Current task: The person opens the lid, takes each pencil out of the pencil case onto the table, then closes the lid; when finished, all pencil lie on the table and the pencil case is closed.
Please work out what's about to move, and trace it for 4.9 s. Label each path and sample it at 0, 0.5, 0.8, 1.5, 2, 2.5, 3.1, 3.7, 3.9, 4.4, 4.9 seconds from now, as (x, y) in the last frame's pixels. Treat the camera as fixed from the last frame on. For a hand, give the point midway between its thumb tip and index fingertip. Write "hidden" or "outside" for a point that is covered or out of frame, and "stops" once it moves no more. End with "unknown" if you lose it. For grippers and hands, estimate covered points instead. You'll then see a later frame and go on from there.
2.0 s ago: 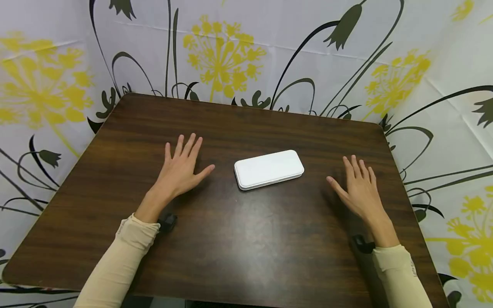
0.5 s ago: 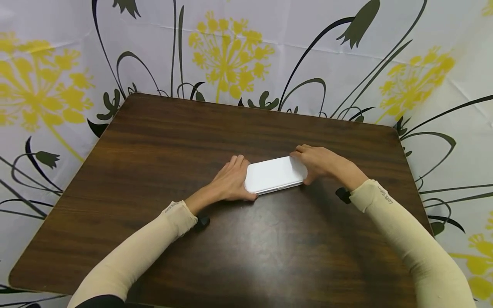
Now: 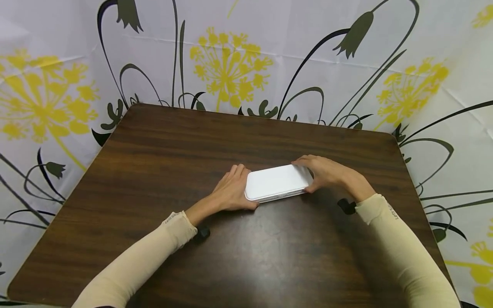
white hinged pencil case: (278, 183) (276, 184) (276, 183) (271, 169) stops
teal pencil: hidden hidden hidden (274, 170) (274, 170) (274, 170) (274, 170) (274, 172) (279, 168) (340, 165) (337, 168)
right hand: (287, 176) (301, 185) (302, 178) (278, 138) (292, 147) (286, 169) (285, 169) (287, 168) (298, 168) (353, 175) (350, 177)

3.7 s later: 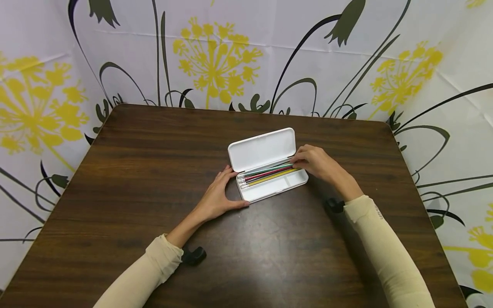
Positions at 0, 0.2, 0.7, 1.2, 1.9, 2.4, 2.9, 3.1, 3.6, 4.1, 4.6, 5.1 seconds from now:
teal pencil: (269, 169) (274, 165) (336, 159) (333, 162) (332, 162) (335, 164) stops
yellow pencil: (270, 169) (270, 169) (270, 169) (270, 169) (270, 169) (270, 169) (270, 169) (270, 170) (271, 172) (298, 162) (334, 171) (333, 173)
right hand: (283, 164) (294, 164) (349, 168) (347, 170) (341, 165) (285, 154) (278, 166) (279, 165) (278, 168) (310, 168) (345, 179) (342, 181)

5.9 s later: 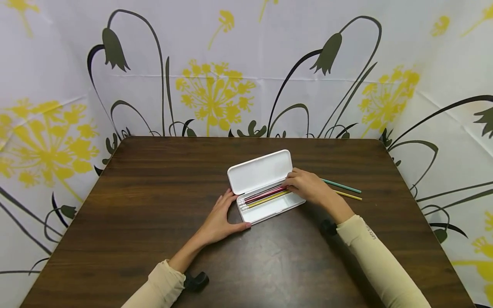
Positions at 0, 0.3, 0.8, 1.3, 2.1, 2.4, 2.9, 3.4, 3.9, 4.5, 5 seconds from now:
red pencil: (267, 192) (267, 192) (267, 192) (267, 191) (269, 186) (279, 174) (329, 163) (330, 180) (329, 184) stops
right hand: (275, 188) (275, 187) (276, 187) (278, 185) (285, 178) (298, 169) (347, 170) (348, 183) (342, 189) (333, 179) (292, 167)

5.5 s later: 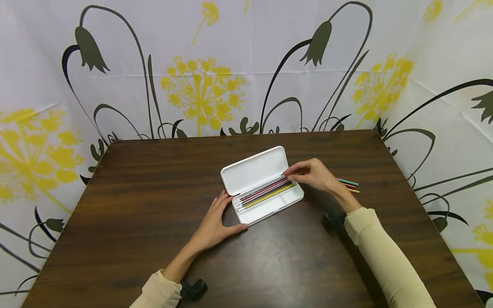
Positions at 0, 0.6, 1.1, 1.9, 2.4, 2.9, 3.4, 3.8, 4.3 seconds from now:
red pencil: (265, 189) (265, 189) (265, 192) (268, 189) (284, 170) (338, 157) (327, 169) stops
right hand: (277, 176) (276, 181) (274, 183) (283, 179) (301, 165) (355, 164) (343, 171) (337, 177) (310, 171)

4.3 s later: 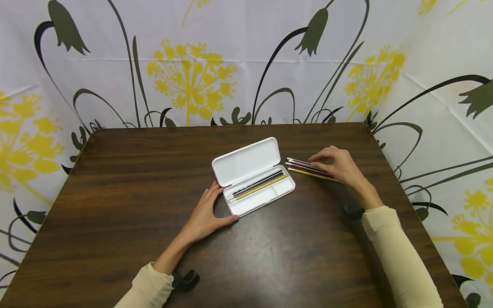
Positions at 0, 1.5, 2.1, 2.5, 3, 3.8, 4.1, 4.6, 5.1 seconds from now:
black pencil: (258, 182) (257, 181) (260, 179) (284, 167) (331, 164) (317, 160) stops
right hand: (301, 164) (270, 178) (277, 174) (302, 169) (348, 172) (332, 166) (331, 168) (296, 168) (269, 172)

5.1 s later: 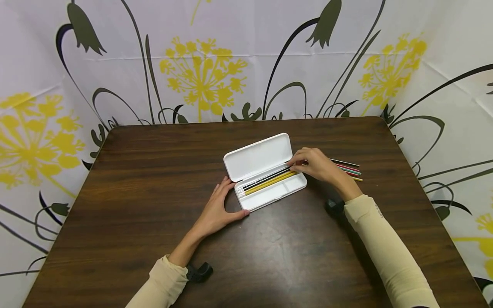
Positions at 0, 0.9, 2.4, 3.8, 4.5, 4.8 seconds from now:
black and silver pencil: (267, 177) (267, 179) (343, 157) (330, 158) stops
right hand: (279, 168) (277, 171) (358, 167) (342, 163) (329, 152) (305, 146)

